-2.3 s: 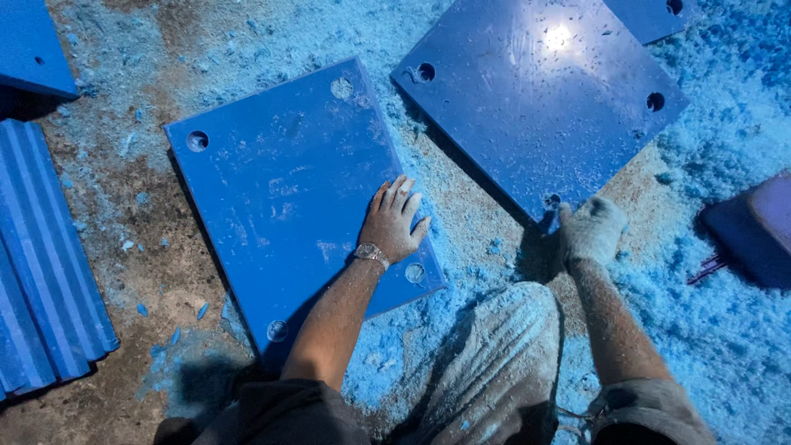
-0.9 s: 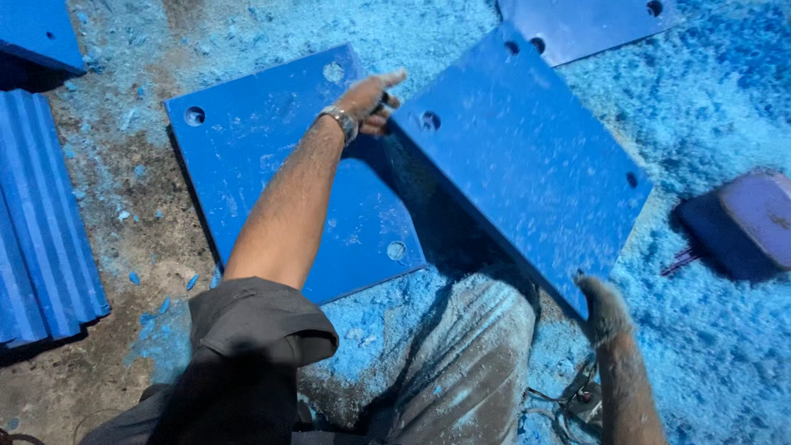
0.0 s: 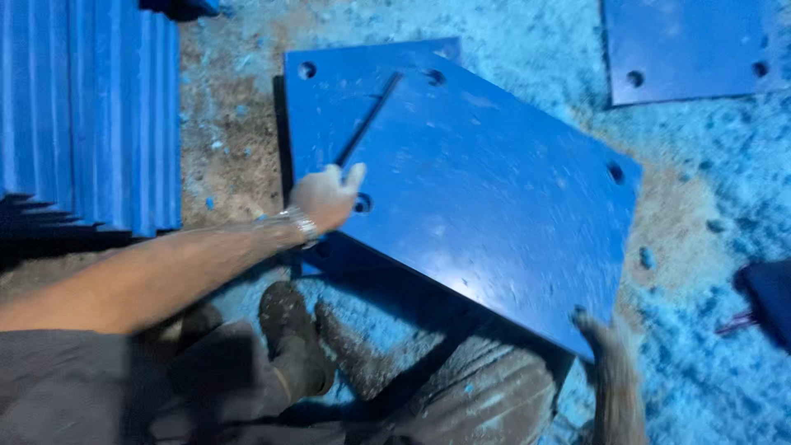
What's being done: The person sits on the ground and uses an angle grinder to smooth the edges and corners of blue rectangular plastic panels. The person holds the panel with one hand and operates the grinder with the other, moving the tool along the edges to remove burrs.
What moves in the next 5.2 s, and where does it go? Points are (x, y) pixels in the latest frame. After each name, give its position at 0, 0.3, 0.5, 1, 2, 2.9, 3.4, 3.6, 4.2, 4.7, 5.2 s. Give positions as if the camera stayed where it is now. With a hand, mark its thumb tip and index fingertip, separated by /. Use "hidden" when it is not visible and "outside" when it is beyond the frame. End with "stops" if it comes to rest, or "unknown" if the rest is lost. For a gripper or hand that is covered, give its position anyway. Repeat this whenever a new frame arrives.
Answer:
blue plastic panel with four corner holes: (482, 198) (377, 177) (370, 167) (368, 150) (360, 145) stops
blue plastic panel with four corner holes: (695, 27) (695, 27) (695, 27) (695, 27) (660, 24) (643, 123) (633, 133) (636, 130) (650, 117) (643, 129) (651, 132)
left hand: (360, 164)/(335, 185) (250, 207)/(237, 230) (255, 215)/(239, 237) (423, 207)/(412, 177) (468, 209)/(462, 174) (471, 208)/(465, 174) (472, 208)/(466, 174) (473, 206)/(466, 172) (471, 207)/(464, 173) (475, 207)/(468, 176) (480, 208)/(473, 176)
right hand: (578, 317)/(587, 309) (497, 237)/(519, 223) (477, 213)/(484, 205) (537, 196)/(540, 200) (595, 97)/(602, 73) (603, 267)/(615, 231) (553, 202)/(573, 179) (558, 183)/(581, 151) (585, 182)/(618, 178) (576, 231)/(599, 235) (565, 235)/(565, 232)

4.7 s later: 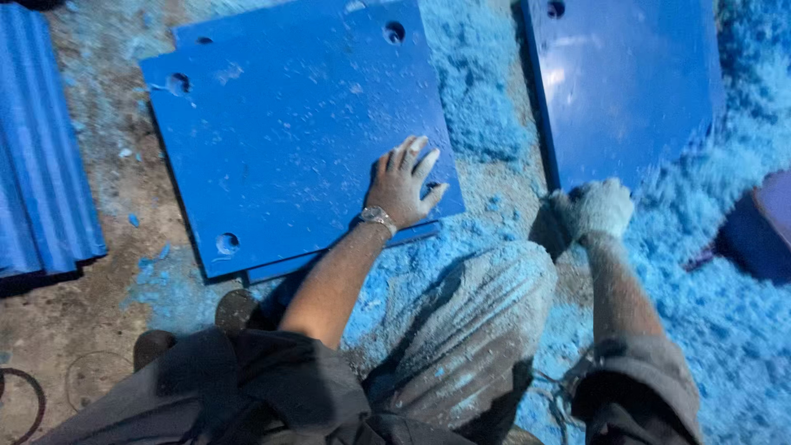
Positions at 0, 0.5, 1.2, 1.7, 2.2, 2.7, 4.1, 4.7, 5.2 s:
left hand: (445, 182)/(436, 146) (451, 183)/(441, 147) (450, 171)/(440, 139) (454, 174)/(446, 141) (454, 184)/(445, 148) (460, 204)/(462, 181) (519, 241)/(538, 212) (427, 107)/(427, 115) (390, 87)/(384, 99)
right hand: (553, 195)/(577, 197) (542, 203)/(541, 199) (468, 42)/(458, 39) outside (493, 8)/outside (304, 176)/(276, 129) (369, 105)/(389, 50) (382, 144)/(381, 120) (365, 147)/(349, 104)

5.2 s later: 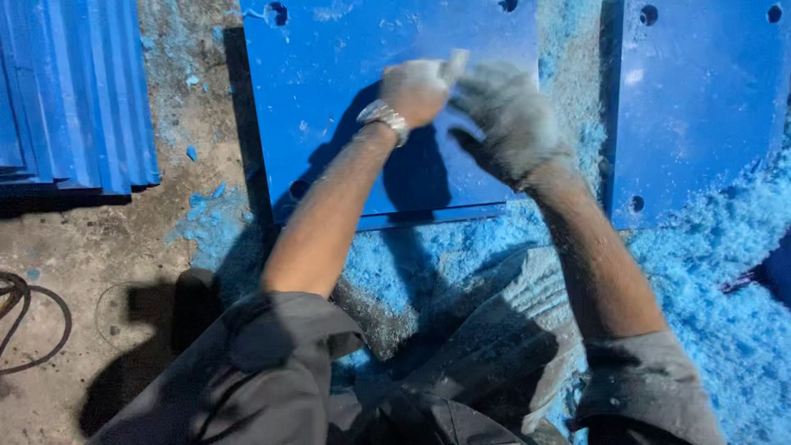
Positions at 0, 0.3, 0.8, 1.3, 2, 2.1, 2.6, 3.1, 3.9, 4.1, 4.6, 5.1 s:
left hand: (473, 78)/(457, 89) (432, 69)/(485, 69) outside outside outside outside (163, 0)/outside (324, 49)/(338, 22) (492, 212)/(497, 183) (498, 218)/(512, 188) (500, 217)/(511, 195) (503, 223)/(513, 199)
right hand: (447, 133)/(442, 88) (436, 54)/(447, 16) (376, 146)/(375, 127) (377, 91)/(346, 89) (488, 9)/outside (358, 0)/outside (339, 87)/(338, 47) (340, 156)/(342, 140) (693, 330)/(682, 329) (650, 384)/(652, 394) (628, 393)/(614, 383) (649, 402)/(641, 399)

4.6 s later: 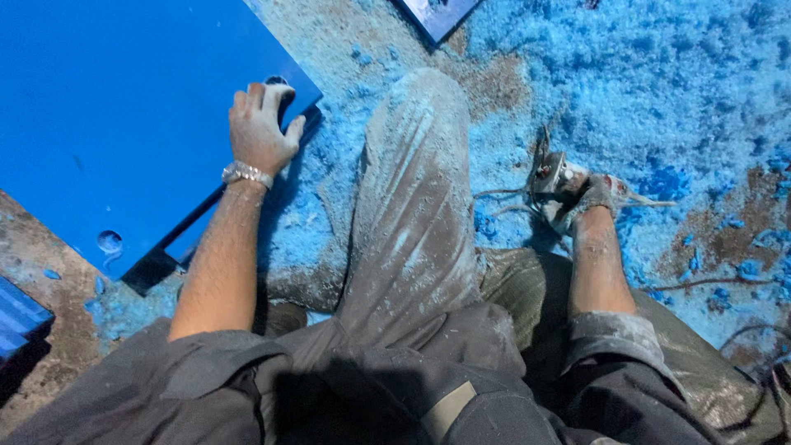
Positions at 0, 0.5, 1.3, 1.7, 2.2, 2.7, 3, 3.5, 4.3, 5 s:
dusty gray corded grinder: (578, 188) (575, 181) (404, 68) (309, 60) (402, 66) (389, 78) (393, 85) (403, 67) (390, 101) (401, 88)
left hand: (304, 122)/(290, 96) (307, 125)/(293, 98) (339, 80)/(326, 53) (330, 89)/(276, 2) (328, 120)/(319, 96) (330, 140)/(323, 129) (231, 62)/(225, 28) (352, 165)/(339, 158) (357, 282)/(338, 253) (346, 271)/(334, 248)
right hand: (591, 166)/(575, 168) (606, 158)/(603, 162) (397, 93)/(400, 33) (371, 63)/(338, 37) (430, 48)/(401, 24) (423, 57)/(395, 36) (417, 52)/(389, 31) (420, 51)/(392, 29) (399, 73)/(369, 56) (420, 54)/(391, 34)

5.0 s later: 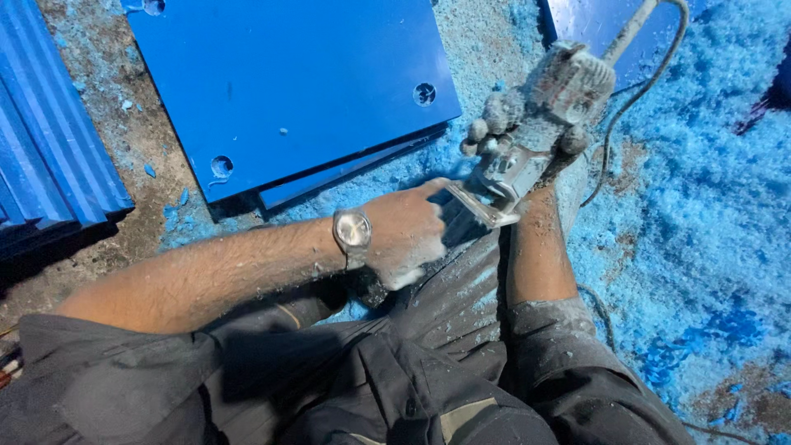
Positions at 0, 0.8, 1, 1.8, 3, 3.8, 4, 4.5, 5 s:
dusty gray corded grinder: (539, 133) (506, 156) (509, 151) (522, 129) (511, 113) (525, 93) (528, 94) (513, 97) (503, 95)
left hand: (411, 277)/(407, 251) (410, 296)/(411, 263) (405, 300)/(407, 266) (416, 230)/(411, 220) (510, 134)/(530, 52) (442, 61)/(432, 32) (421, 106)/(409, 88) (427, 110)/(414, 85) (411, 117)/(420, 83)
right hand: (564, 107)/(541, 78) (552, 99)/(529, 72) (554, 95)/(531, 69) (549, 96)/(525, 74) (544, 101)/(513, 82) (496, 107)/(521, 89) (505, 111)/(525, 96) (487, 123)/(510, 98) (482, 115)/(503, 91)

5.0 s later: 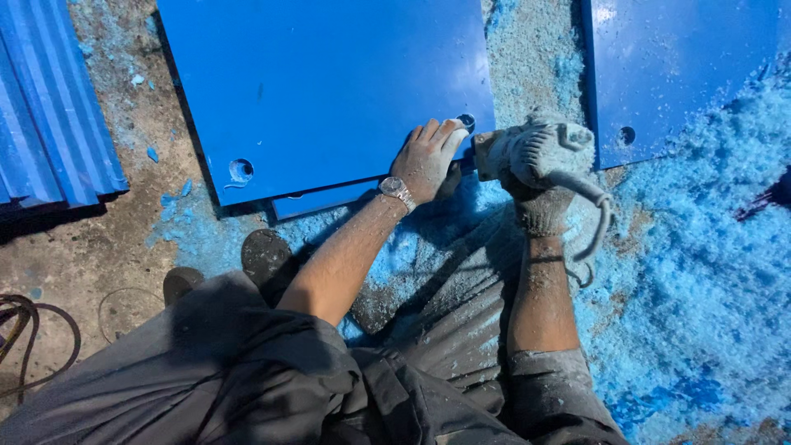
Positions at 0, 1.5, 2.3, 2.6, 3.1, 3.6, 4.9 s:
blue plastic panel with four corner holes: (326, 72) (326, 72) (326, 72) (326, 72) (326, 72) (341, 64) (343, 61)
dusty gray corded grinder: (534, 153) (517, 152) (520, 149) (522, 149) (528, 148) (535, 147) (524, 152)
left hand: (445, 157)/(462, 128) (452, 177)/(486, 126) (465, 172)/(487, 120) (470, 172)/(488, 120) (479, 175)/(493, 121) (478, 180)/(465, 128) (448, 176)/(460, 145)
right hand: (511, 167)/(533, 149) (500, 163)/(516, 145) (504, 165)/(514, 150) (500, 164)/(513, 146) (504, 159)/(516, 142) (510, 159)/(522, 147) (498, 166)/(516, 149)

